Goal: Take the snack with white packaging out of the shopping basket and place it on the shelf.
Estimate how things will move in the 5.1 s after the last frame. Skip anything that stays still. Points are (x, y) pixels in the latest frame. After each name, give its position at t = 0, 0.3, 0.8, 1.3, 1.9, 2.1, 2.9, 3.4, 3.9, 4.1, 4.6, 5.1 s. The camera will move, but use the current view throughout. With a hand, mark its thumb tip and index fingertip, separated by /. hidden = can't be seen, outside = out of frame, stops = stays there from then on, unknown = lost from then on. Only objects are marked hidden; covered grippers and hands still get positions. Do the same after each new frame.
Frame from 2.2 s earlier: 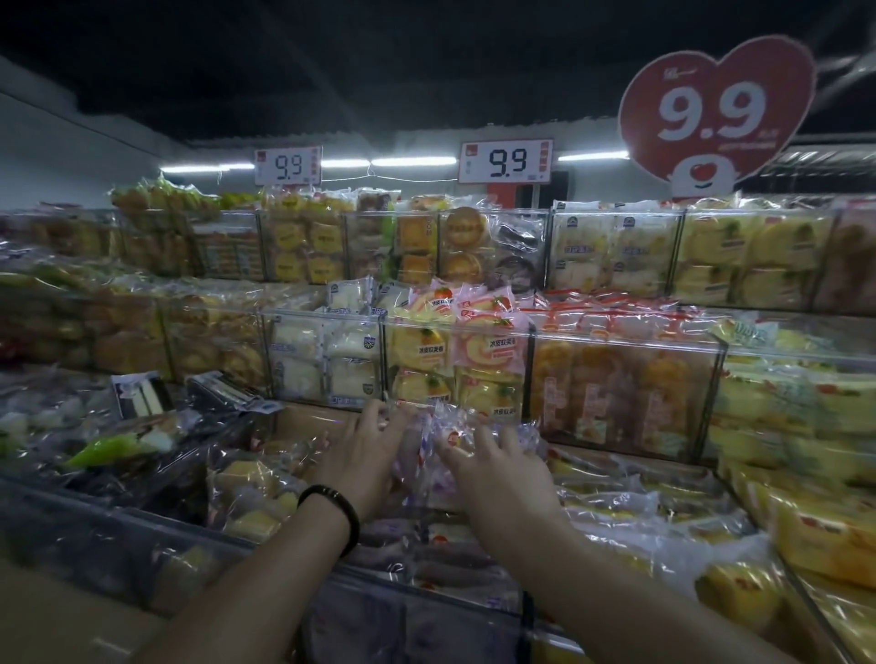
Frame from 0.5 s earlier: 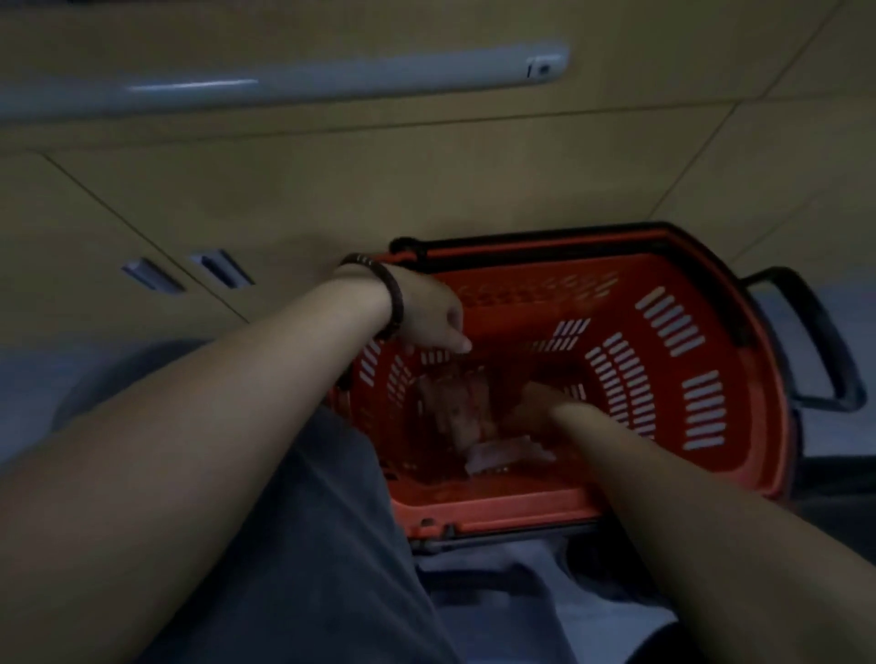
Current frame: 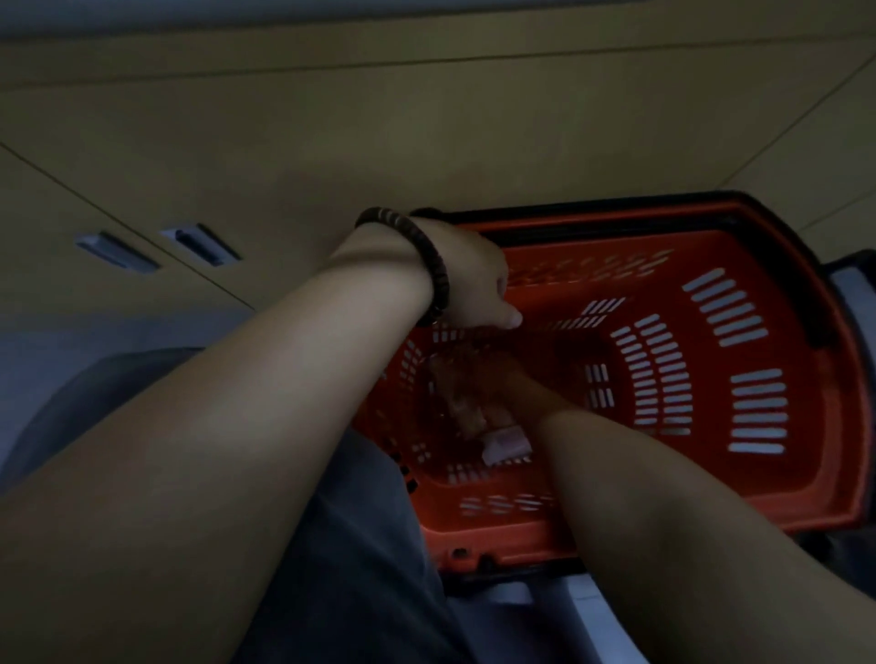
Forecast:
white bread packet with purple print: (456, 397) (471, 394) (514, 385) (641, 302) (657, 260) (608, 233) (560, 204) hidden hidden hidden hidden hidden
white bread packet with purple print: (482, 408) (500, 400) (548, 378) (624, 268) (714, 270) (748, 244) (716, 250) (747, 128) hidden hidden hidden hidden

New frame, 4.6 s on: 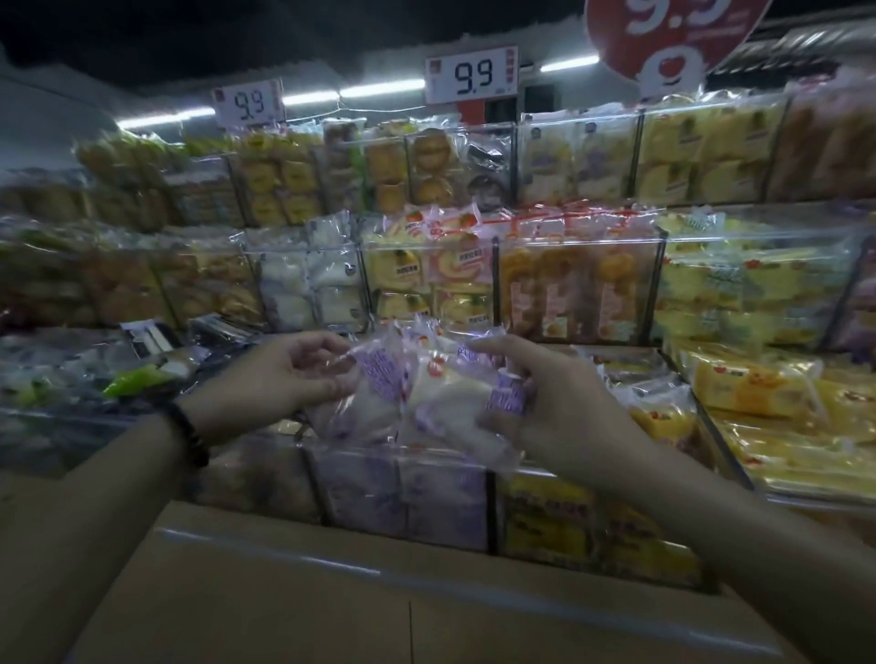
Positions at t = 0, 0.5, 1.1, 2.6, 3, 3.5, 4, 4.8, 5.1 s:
white bread packet with purple print: (367, 394) (368, 369) (371, 379) hidden hidden hidden (365, 379) stops
white bread packet with purple print: (463, 404) (420, 368) (424, 374) hidden hidden hidden (436, 384) stops
yellow toast roll packet: outside outside outside outside outside outside outside (642, 445) (659, 445)
left hand: (354, 387)/(358, 365) (363, 351)/(375, 320) (355, 396)/(387, 344) outside outside outside outside (643, 452)/(635, 411) (676, 456)/(662, 404)
right hand: (477, 419)/(469, 355) (433, 363)/(415, 347) (431, 397)/(428, 351) outside outside outside outside (698, 438)/(675, 408) (702, 432)/(673, 402)

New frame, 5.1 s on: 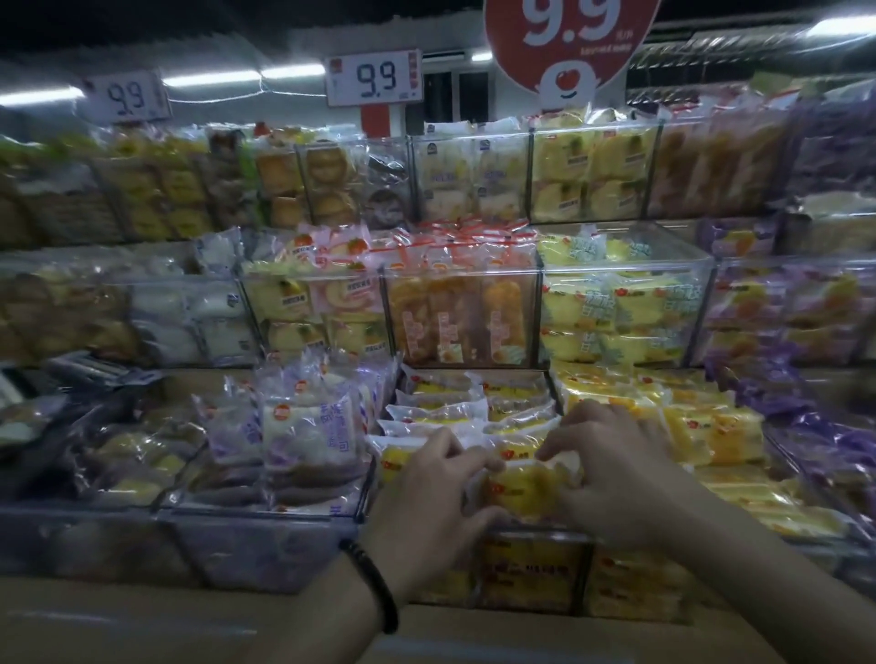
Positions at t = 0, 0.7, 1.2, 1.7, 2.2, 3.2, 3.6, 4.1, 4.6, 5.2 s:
yellow toast roll packet: (523, 486) (498, 490) stops
white bread packet with purple print: hidden (344, 365) (348, 372) (350, 352) (349, 341) (349, 338) (349, 339) (350, 335) (347, 354) (344, 365)
left hand: (521, 512)/(514, 456) (273, 352)/(285, 337) (278, 375)/(292, 364) (293, 360)/(276, 359) (286, 365)/(280, 364) (295, 358)/(287, 337) (343, 375)/(348, 377) (323, 383)/(333, 380) (313, 344)/(321, 360) (311, 347)/(316, 341)
right hand: (545, 484)/(528, 449) (355, 347)/(357, 347) (335, 366)/(354, 366) (354, 347)/(352, 344) (366, 324)/(358, 327) (377, 327)/(359, 325) (375, 325)/(355, 329) (375, 321)/(356, 326) (367, 344)/(363, 342) (359, 348)/(350, 340)

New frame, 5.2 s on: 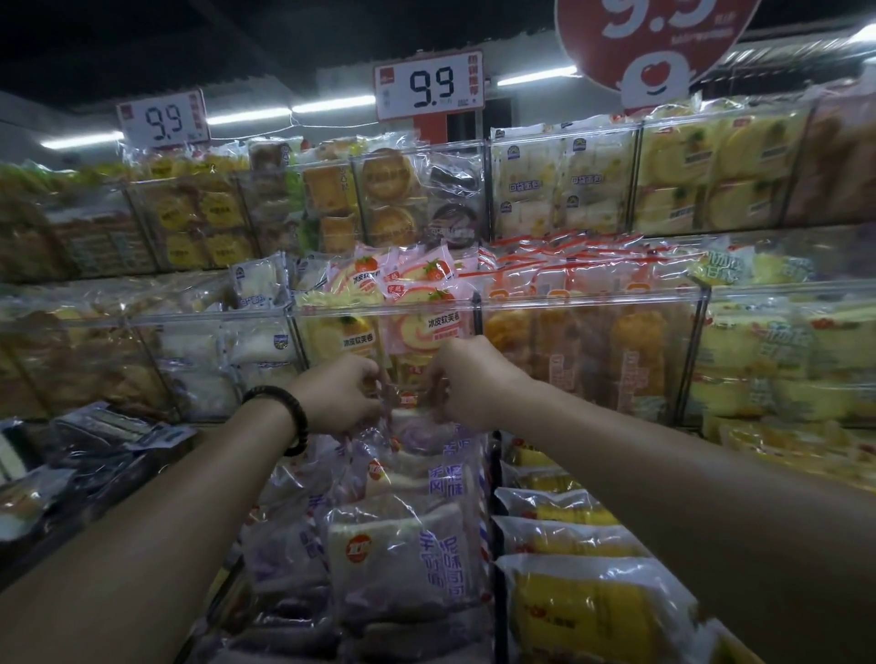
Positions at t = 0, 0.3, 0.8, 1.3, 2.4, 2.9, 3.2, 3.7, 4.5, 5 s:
white bread packet with purple print: (285, 550) (285, 550) (285, 550) (285, 550) (285, 550) (285, 550) (285, 550) (285, 550) (308, 529) (337, 482)
white bread packet with purple print: (404, 559) (404, 559) (404, 559) (404, 559) (404, 559) (404, 559) (404, 559) (404, 559) (404, 559) (420, 484)
white bread packet with purple print: (431, 427) (433, 434) (423, 433) (418, 443) (433, 431) (436, 405) (427, 429) (414, 452) hidden hidden
left hand: (386, 403)/(390, 394) (396, 407)/(392, 411) (390, 410)/(399, 409) (308, 481)/(346, 462) (339, 471)/(363, 422) (345, 460)/(342, 439) (327, 458)/(334, 449) (331, 460)/(342, 444) (306, 568)/(345, 488) (324, 479)/(362, 411)
right hand: (449, 403)/(435, 392) (458, 420)/(453, 406) (459, 430)/(447, 416) (425, 439)/(428, 434) (470, 404)/(460, 409) (455, 388)/(439, 364) (432, 433)/(426, 398) (416, 457)/(426, 449) (394, 527)/(426, 474) (448, 475)/(431, 426)

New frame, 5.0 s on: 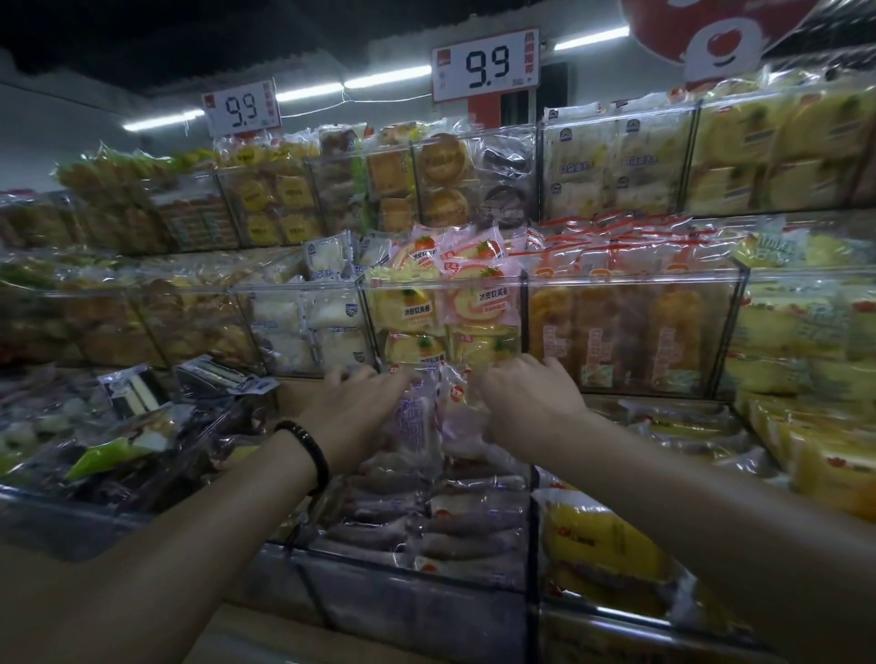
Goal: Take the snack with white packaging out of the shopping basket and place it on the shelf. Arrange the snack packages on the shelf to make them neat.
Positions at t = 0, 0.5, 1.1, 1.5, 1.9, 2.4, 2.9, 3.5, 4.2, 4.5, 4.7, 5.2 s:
white bread packet with purple print: (404, 422) (402, 431) (407, 427) (406, 425) (395, 433) (392, 448) stops
white bread packet with purple print: (472, 424) (470, 431) (469, 429) (470, 428) (472, 441) (494, 453) stops
left hand: (390, 423)/(422, 370) (367, 444)/(404, 402) (387, 444)/(396, 406) (390, 456)/(399, 399) (403, 488)/(391, 454) outside outside outside outside outside outside outside
right hand: (493, 425)/(480, 385) (509, 422)/(481, 401) (477, 438)/(473, 393) (478, 443)/(482, 383) (485, 469)/(472, 415) outside outside outside outside outside outside outside

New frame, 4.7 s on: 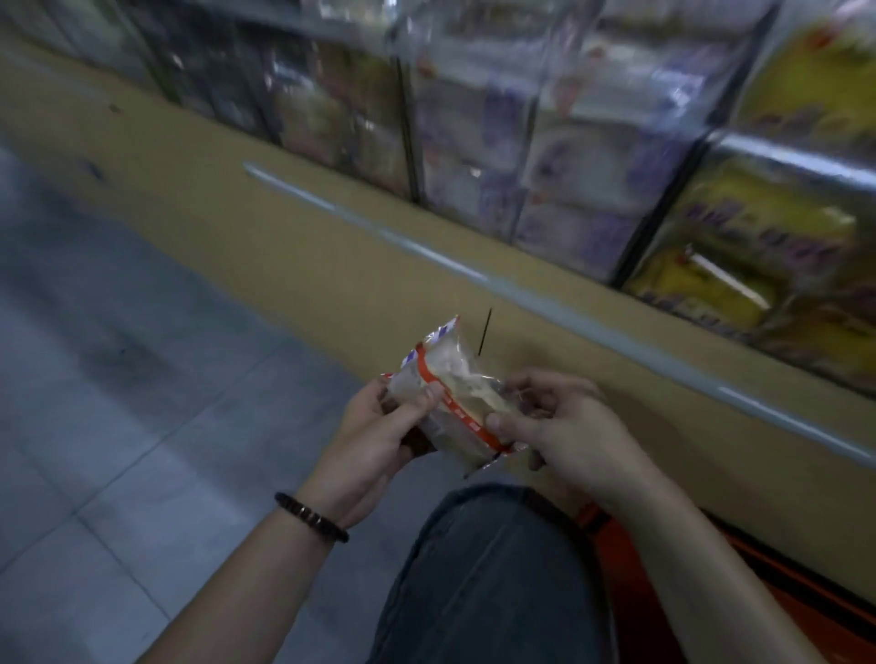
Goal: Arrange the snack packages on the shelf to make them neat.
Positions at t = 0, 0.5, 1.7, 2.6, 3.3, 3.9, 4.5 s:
white bread packet with red back stripe: (452, 400) (470, 307) outside outside outside stops
left hand: (437, 390)/(438, 381) (464, 283)/(485, 289) outside outside outside outside outside
right hand: (487, 418)/(492, 395) (550, 357)/(543, 322) outside outside outside outside outside

